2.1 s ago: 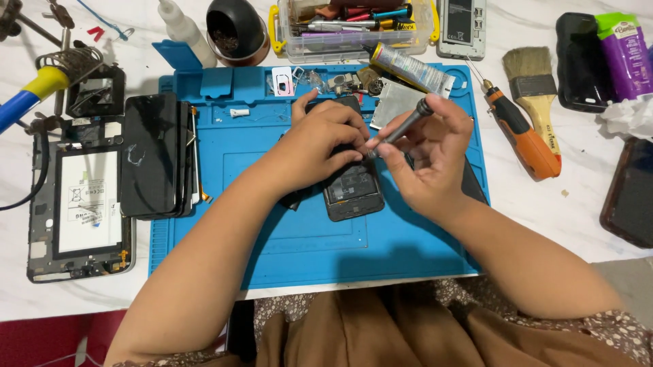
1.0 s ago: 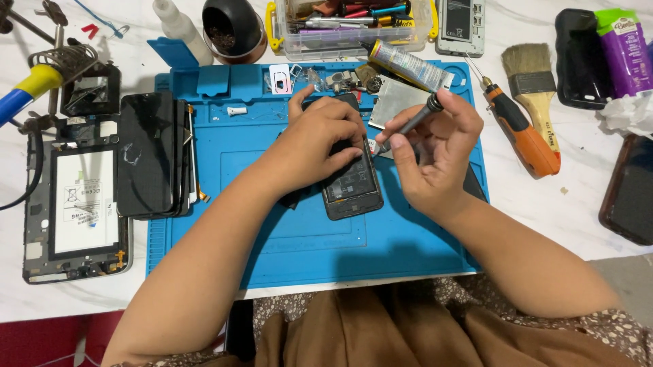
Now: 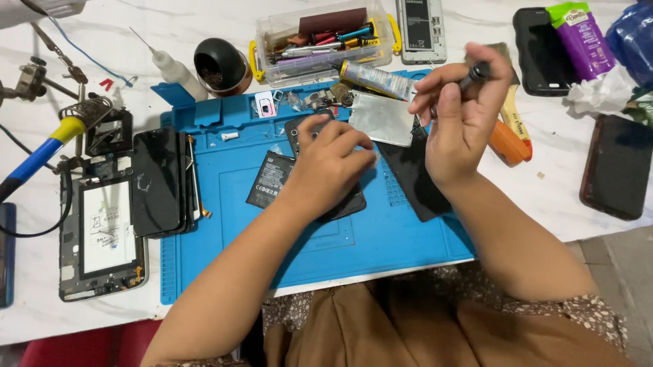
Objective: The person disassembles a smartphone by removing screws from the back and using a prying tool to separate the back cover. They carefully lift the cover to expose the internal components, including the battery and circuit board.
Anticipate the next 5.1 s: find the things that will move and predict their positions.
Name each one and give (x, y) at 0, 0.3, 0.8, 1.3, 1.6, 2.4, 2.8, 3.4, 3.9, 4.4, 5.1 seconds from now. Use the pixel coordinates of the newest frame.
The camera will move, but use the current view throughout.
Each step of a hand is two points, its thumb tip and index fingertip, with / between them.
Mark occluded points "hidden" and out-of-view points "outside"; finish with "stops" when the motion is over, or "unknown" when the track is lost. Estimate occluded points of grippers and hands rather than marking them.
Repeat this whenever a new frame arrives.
black smartphone with exposed battery: (326, 168) (326, 168) (326, 168) (326, 168) (327, 171) (335, 184) (337, 188) (337, 190) (339, 194) (280, 142) (253, 124)
silver precision screwdriver: (455, 90) (391, 114) (352, 94) (349, 128) (350, 132) (369, 141) (371, 143) (368, 146) (360, 151) (344, 147) (324, 199)
left hand: (368, 151)/(367, 162) (300, 114)/(295, 117) (292, 125)/(294, 119) (294, 126)/(297, 124) (294, 128)/(293, 124) (305, 138)/(326, 127) (308, 163)/(330, 134) (303, 169)/(353, 134) (315, 197)/(353, 132) (235, 97)/(294, 84) (199, 85)/(250, 67)
right hand: (451, 86)/(465, 59) (394, 117)/(380, 117) (380, 121)/(390, 109) (370, 145)/(355, 110) (366, 143)/(351, 115) (373, 139)/(360, 118) (376, 144)/(366, 126) (374, 148)/(367, 135) (370, 153)/(363, 140) (358, 147)/(354, 135) (332, 191)/(334, 180)

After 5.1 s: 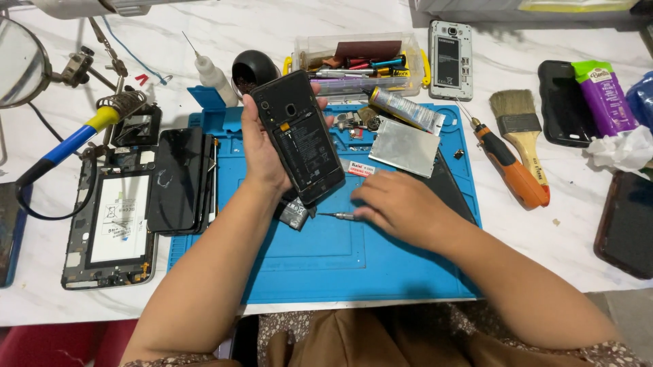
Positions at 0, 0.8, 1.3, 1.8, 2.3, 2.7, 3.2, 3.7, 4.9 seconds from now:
black smartphone with exposed battery: (299, 138) (302, 141) (303, 144) (306, 148) (341, 184) (354, 192) (360, 194) (345, 175) (361, 174)
silver precision screwdriver: (352, 217) (350, 268) stops
flat metal prying tool with red and white label: (362, 169) (362, 175) (366, 165) (410, 171) (449, 179) (430, 242) (448, 226) (456, 150) (463, 177)
left hand: (248, 95)/(299, 84) (247, 94)/(304, 84) (251, 98)/(311, 88) (256, 100)/(315, 91) (318, 146)/(379, 140) (334, 171)/(396, 158) (338, 181)/(397, 163) (361, 163)/(356, 135) (363, 151)/(353, 144)
right hand: (355, 210)/(358, 199) (377, 182)/(382, 173) (384, 173)/(380, 168) (391, 163)/(397, 160) (425, 164)/(433, 161) (412, 220)/(410, 216) (409, 205)/(412, 206) (415, 151)/(434, 143) (420, 170)/(436, 172)

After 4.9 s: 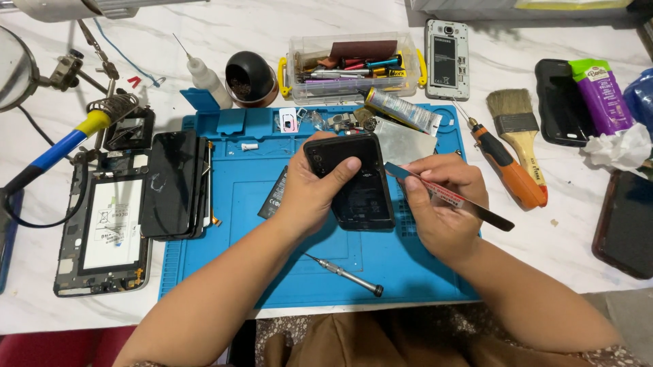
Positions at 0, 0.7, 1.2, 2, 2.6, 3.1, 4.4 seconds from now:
black smartphone with exposed battery: (353, 181) (364, 180) (355, 187) (362, 206) (366, 198) (349, 198) (338, 189)
flat metal prying tool with red and white label: (449, 197) (440, 202) (430, 160) (419, 176) (446, 166) (416, 176) (416, 191)
left hand: (356, 158)/(346, 150) (374, 186)/(361, 175) (358, 168)/(321, 103) (364, 209)/(372, 149) (372, 188)/(360, 139) (356, 192)/(334, 136) (301, 161)/(315, 138)
right hand: (413, 178)/(429, 179) (402, 173)/(415, 180) (402, 159)/(412, 153) (390, 195)/(398, 186) (403, 185)/(414, 176) (379, 194)/(387, 183) (376, 173)/(380, 169)

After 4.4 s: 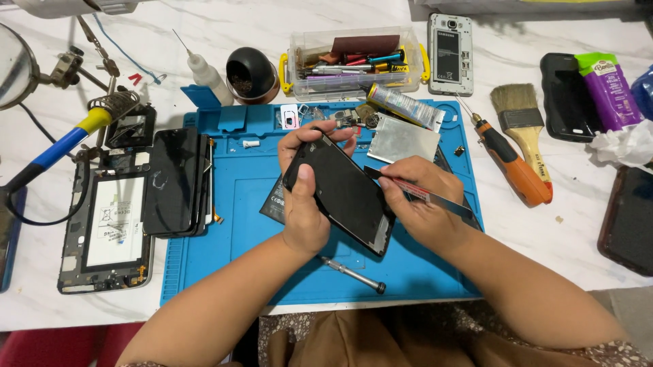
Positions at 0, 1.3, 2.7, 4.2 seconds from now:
black smartphone with exposed battery: (342, 194) (350, 180) (347, 189) (359, 188)
flat metal prying tool with red and white label: (421, 195) (419, 174) (428, 188) (423, 182)
left hand: (304, 166)/(317, 140) (289, 163)/(350, 119) (280, 155)/(346, 125) (331, 153)/(324, 143)
right hand: (381, 175)/(385, 172) (381, 162)/(387, 158) (382, 190)/(385, 183) (381, 197)/(380, 196)

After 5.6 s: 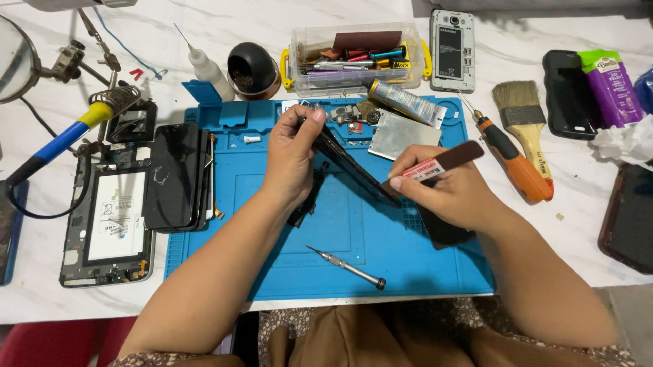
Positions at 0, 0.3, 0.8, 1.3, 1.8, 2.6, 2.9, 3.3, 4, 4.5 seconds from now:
black smartphone with exposed battery: (349, 163) (352, 167) (354, 164) (351, 162) (350, 160) (358, 164) (359, 159) (380, 180) stops
flat metal prying tool with red and white label: (431, 168) (437, 161) (443, 163) (436, 169) (442, 164) (452, 141) (456, 144) (485, 190) (490, 228) (483, 197)
left hand: (322, 109)/(316, 123) (323, 111)/(318, 123) (325, 111)/(322, 120) (320, 112)/(316, 118) (309, 107)/(310, 119) (383, 177)/(368, 154) (385, 174)/(368, 162) (391, 199)/(379, 182) (390, 202)/(382, 185) (391, 207)/(384, 189)
right hand: (394, 180)/(393, 184) (402, 182)/(402, 182) (405, 184)/(409, 188) (401, 188)/(406, 191) (405, 174)/(409, 176) (413, 168)/(414, 157) (411, 168)/(414, 158) (425, 201)/(430, 197) (415, 211)/(423, 211) (420, 210)/(426, 210)

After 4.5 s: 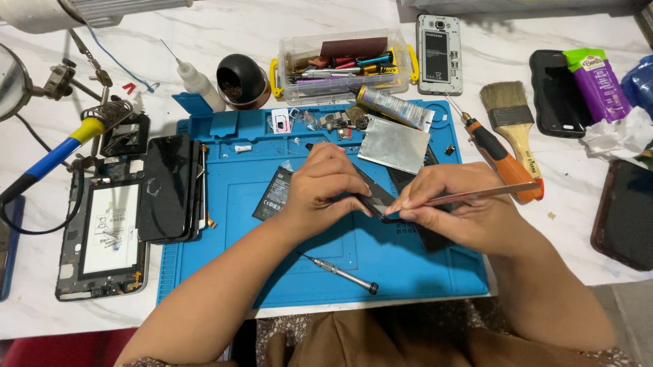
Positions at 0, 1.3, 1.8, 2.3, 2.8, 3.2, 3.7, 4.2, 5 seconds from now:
black smartphone with exposed battery: (362, 186) (369, 192) (360, 187) (362, 192) (366, 191) (360, 190) (362, 209) (364, 212) (364, 203)
flat metal prying tool with red and white label: (459, 198) (474, 185) (458, 242) (474, 185) (481, 189) (474, 182) (459, 199) (460, 206) (475, 237)
left hand: (375, 210)/(368, 193) (370, 195)/(361, 182) (363, 190)/(357, 179) (357, 191)/(351, 181) (354, 182)/(350, 185) (352, 185)/(349, 183) (351, 198)/(349, 189) (355, 203)/(352, 193) (351, 197)/(351, 188)
right hand: (400, 212)/(406, 212) (414, 200)/(416, 196) (400, 210)/(396, 212) (413, 208)/(417, 204) (418, 203)/(420, 194) (413, 202)/(417, 196) (398, 216)/(405, 208) (398, 220)/(405, 214) (395, 224)/(407, 221)

